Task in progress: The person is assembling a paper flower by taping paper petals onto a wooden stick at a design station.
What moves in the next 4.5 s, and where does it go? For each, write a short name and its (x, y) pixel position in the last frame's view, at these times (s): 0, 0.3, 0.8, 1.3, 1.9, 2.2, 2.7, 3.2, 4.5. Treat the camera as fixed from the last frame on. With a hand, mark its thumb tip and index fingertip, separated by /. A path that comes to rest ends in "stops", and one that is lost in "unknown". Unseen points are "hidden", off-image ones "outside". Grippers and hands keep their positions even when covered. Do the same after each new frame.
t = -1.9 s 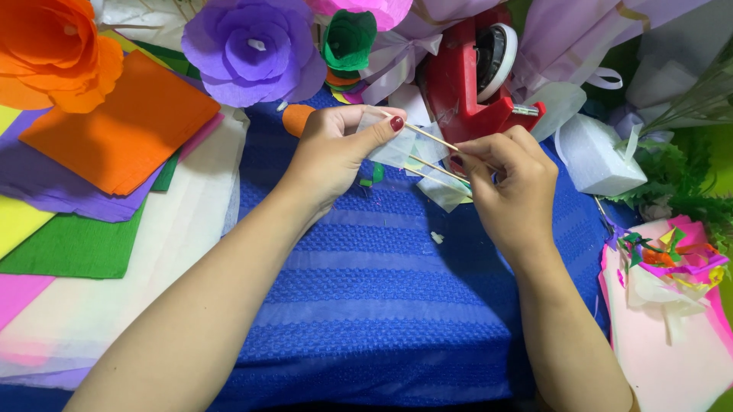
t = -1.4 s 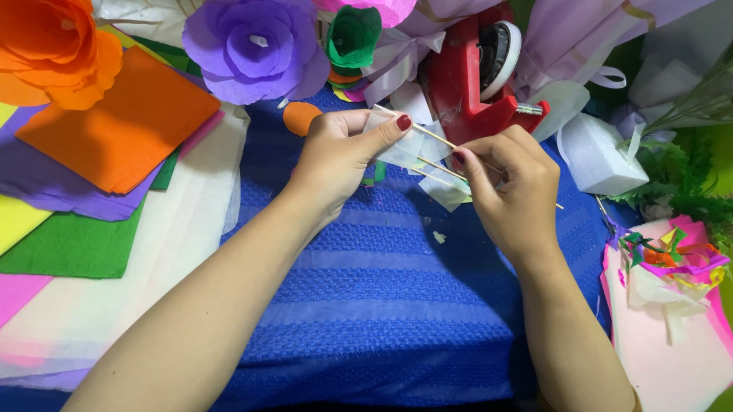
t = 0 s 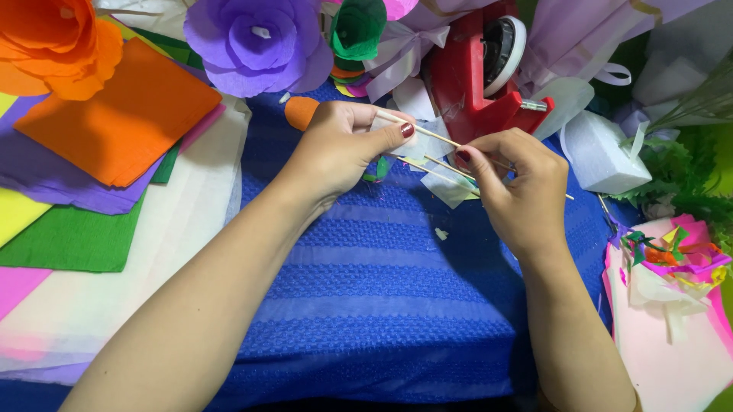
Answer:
wooden stick with white wrapped tip: (473, 152) (474, 153) (468, 159) (473, 158) (469, 164) (474, 165) (471, 162) (478, 157) (493, 154)
left hand: (411, 128)/(412, 119) (412, 128)/(411, 119) (408, 129)/(413, 121) (411, 139)/(412, 129) (404, 135)/(410, 128) (400, 146)/(405, 137) (407, 137)/(411, 127) (410, 138)/(416, 122) (420, 135)/(413, 119)
right hand: (465, 142)/(463, 148) (463, 143)/(462, 149) (458, 148)/(457, 153) (456, 143)/(452, 152) (452, 147)/(451, 156) (450, 150)/(449, 157) (457, 150)/(456, 154) (451, 144)/(453, 150) (457, 137)/(457, 145)

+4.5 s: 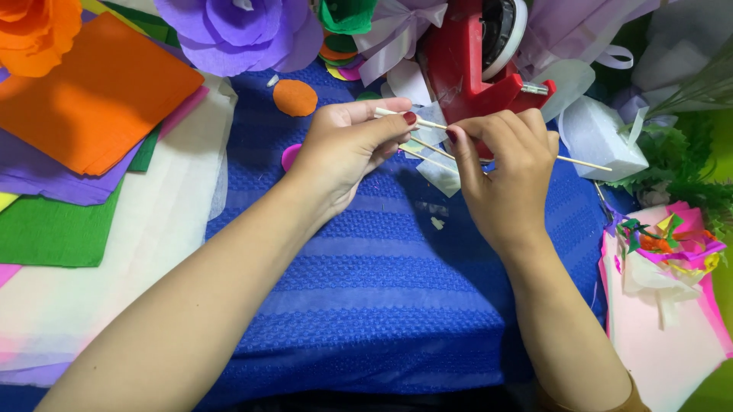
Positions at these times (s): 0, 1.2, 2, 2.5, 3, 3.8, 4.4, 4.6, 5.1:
wooden stick with white wrapped tip: (493, 140) (494, 149) (484, 150) (482, 148) (468, 167) (462, 177) (532, 84) (562, 73) (564, 95)
white tissue square: (393, 114) (415, 119) (407, 117) (405, 107) hidden hidden hidden hidden hidden
left hand: (416, 120)/(409, 103) (411, 94)/(415, 98) (401, 88)/(412, 89) (356, 64)/(381, 62) (401, 136)/(408, 136) (399, 158)/(405, 159) (401, 98)/(405, 99) (427, 102)/(426, 107) (445, 119)/(446, 122)
right hand: (455, 122)/(454, 131) (454, 131)/(462, 138) (449, 131)/(447, 138) (445, 132)/(455, 140) (521, 92)/(527, 88) (525, 97)/(560, 87) (562, 126)/(600, 131) (483, 133)/(529, 141) (485, 124)/(530, 134)

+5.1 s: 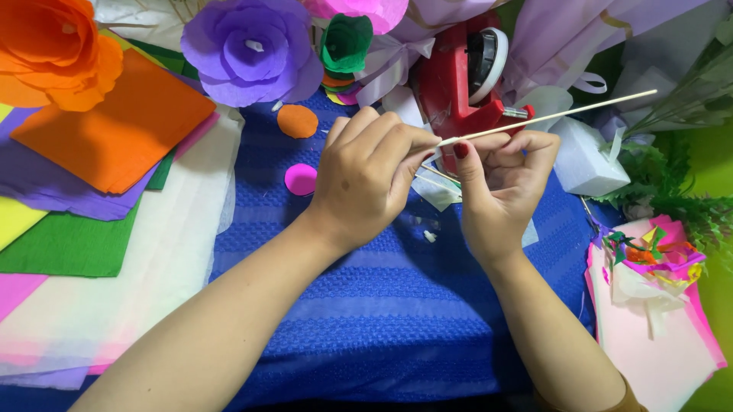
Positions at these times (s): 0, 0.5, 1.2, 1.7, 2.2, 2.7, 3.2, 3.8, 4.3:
wooden stick with white wrapped tip: (533, 121) (509, 132) (513, 130) (533, 128) (544, 127) (576, 109) (521, 108) (555, 167) (479, 161)
left hand: (429, 143)/(430, 145) (426, 132)/(420, 137) (419, 137)/(416, 144) (417, 135)/(415, 156) (422, 146)/(416, 154) (425, 167)/(413, 199) (421, 169)/(418, 192) (374, 93)/(381, 137) (310, 197)/(313, 167)
right hand: (466, 146)/(506, 155) (449, 149)/(482, 132) (441, 147)/(444, 129) (444, 140)/(438, 131) (441, 143)/(429, 142) (446, 150)/(429, 160) (432, 155)/(441, 158) (513, 160)/(493, 163) (427, 150)/(427, 153)

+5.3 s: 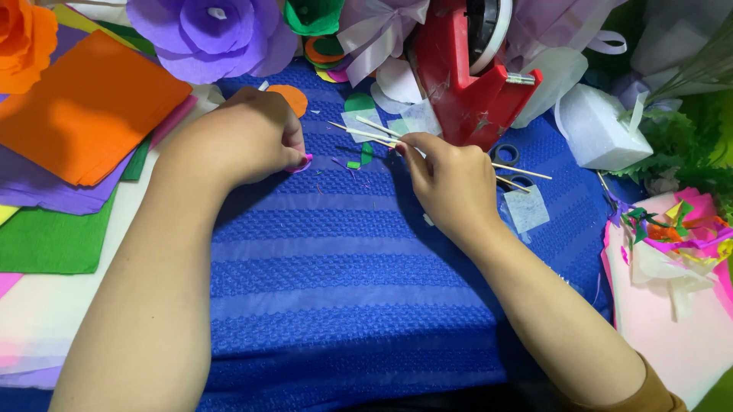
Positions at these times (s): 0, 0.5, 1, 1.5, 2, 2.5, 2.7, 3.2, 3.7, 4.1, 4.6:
wooden stick with white wrapped tip: (454, 148) (450, 149) (449, 147) (434, 174) stops
bare wooden stick: (412, 150) (412, 150) (412, 150) (420, 152) (429, 81) (526, 104) (555, 137) (425, 108) (413, 124) (421, 123) (420, 124)
white tissue square: (364, 125) (364, 125) (364, 125) (364, 125) (364, 125) (373, 113) (364, 89) (366, 76) (350, 68) (330, 56) (341, 49)
left hand: (299, 164)/(299, 169) (295, 175)/(301, 159) (307, 164)/(318, 147) (321, 128)/(330, 122) (352, 129)/(357, 115) (345, 119)/(354, 121) (343, 87)/(342, 94) (334, 69)/(336, 77) (352, 77)/(338, 60) (338, 72)/(338, 55) (343, 75)/(352, 47)
right hand: (413, 146)/(406, 143) (409, 145)/(401, 143) (428, 130)/(423, 112) (415, 146)/(416, 147) (448, 118)/(432, 109) (489, 111)/(482, 109) (511, 123)/(504, 122) (437, 123)/(425, 119) (419, 133)/(410, 125) (431, 133)/(419, 126) (424, 126)/(420, 117)

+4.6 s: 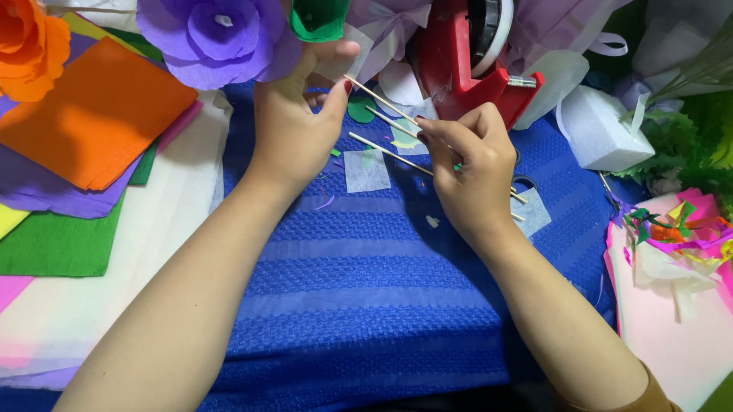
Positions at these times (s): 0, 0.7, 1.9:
white tissue square: (344, 54) (352, 64) (369, 71)
left hand: (345, 78)/(353, 50) (341, 94)/(365, 64) (376, 111)/(378, 68)
right hand: (425, 128)/(421, 120) (426, 135)/(419, 129) (441, 122)/(431, 120)

